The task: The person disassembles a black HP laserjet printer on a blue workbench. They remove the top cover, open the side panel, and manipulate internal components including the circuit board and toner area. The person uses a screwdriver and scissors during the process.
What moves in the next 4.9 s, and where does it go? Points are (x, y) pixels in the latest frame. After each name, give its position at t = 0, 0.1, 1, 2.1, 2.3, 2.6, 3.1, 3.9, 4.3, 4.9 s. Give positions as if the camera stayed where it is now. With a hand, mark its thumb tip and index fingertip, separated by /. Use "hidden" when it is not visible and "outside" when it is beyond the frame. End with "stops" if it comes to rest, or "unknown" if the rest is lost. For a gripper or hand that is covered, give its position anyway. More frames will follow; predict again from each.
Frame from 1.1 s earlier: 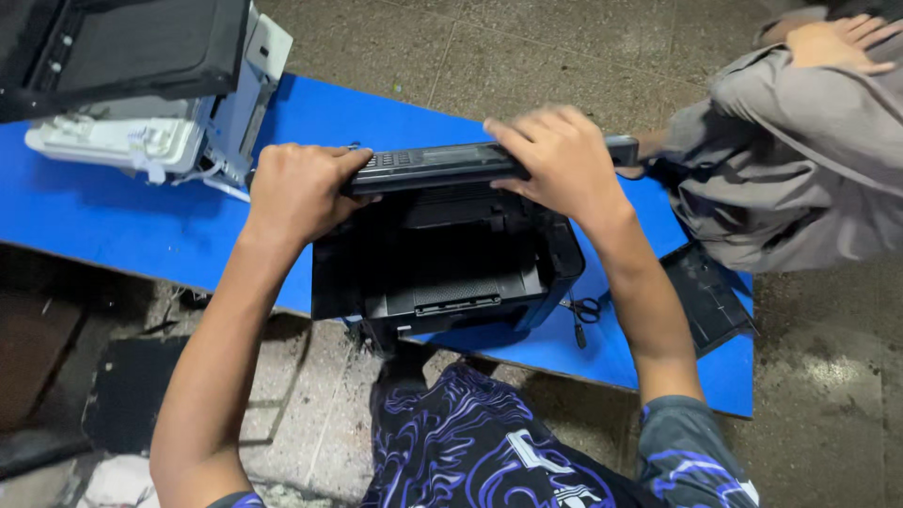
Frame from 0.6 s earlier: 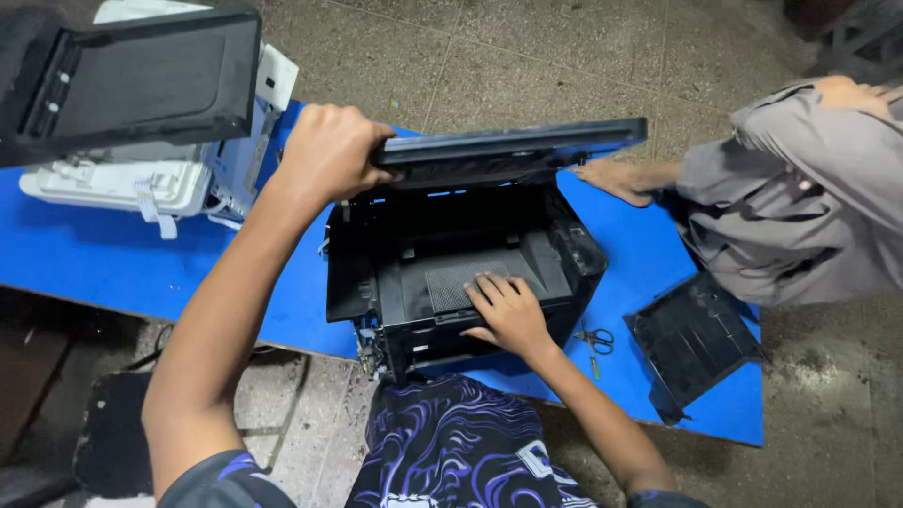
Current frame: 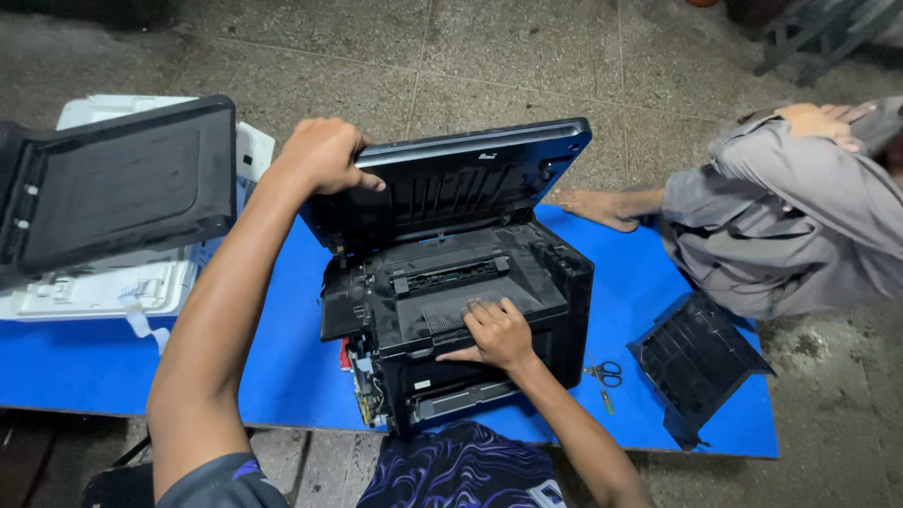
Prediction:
black printer top cover (scanner unit): (440, 183) (444, 187) (438, 172) (430, 223) (425, 223) (418, 223) (420, 224) (422, 221) (425, 221) (430, 219)
black HP printer body: (459, 322) (461, 323) (460, 317) (459, 350) stops
small screwdriver: (605, 397) (605, 397) (605, 397) (605, 397) (605, 397) (605, 397) (634, 330) hidden hidden hidden
left hand: (379, 191)/(364, 154) (381, 190)/(363, 158) (409, 165)/(383, 133) (405, 210)/(380, 183) (401, 218)/(376, 189) (404, 216)/(375, 187) (429, 207)/(400, 176) (440, 204)/(411, 171) (445, 204)/(418, 173) (448, 202)/(425, 168)
right hand: (441, 356)/(470, 313) (440, 357)/(469, 315) (429, 322)/(468, 297) (423, 345)/(460, 316) (486, 329)/(499, 303) (618, 347)/(623, 339) (626, 336)/(628, 335) (540, 252)/(535, 250) (524, 264)/(529, 260) (522, 259)/(532, 254)

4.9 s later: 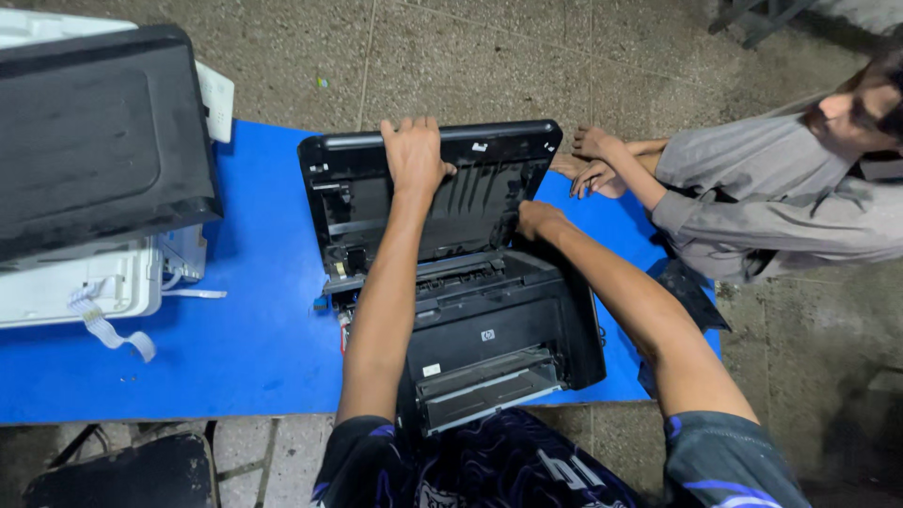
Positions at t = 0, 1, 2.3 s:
black printer top cover (scanner unit): (435, 190) (439, 190) (423, 160)
left hand: (454, 172)/(429, 132) (456, 172)/(437, 136) (401, 153)/(411, 138)
right hand: (518, 229)/(526, 223) (519, 233)/(525, 231) (469, 207)/(459, 222)

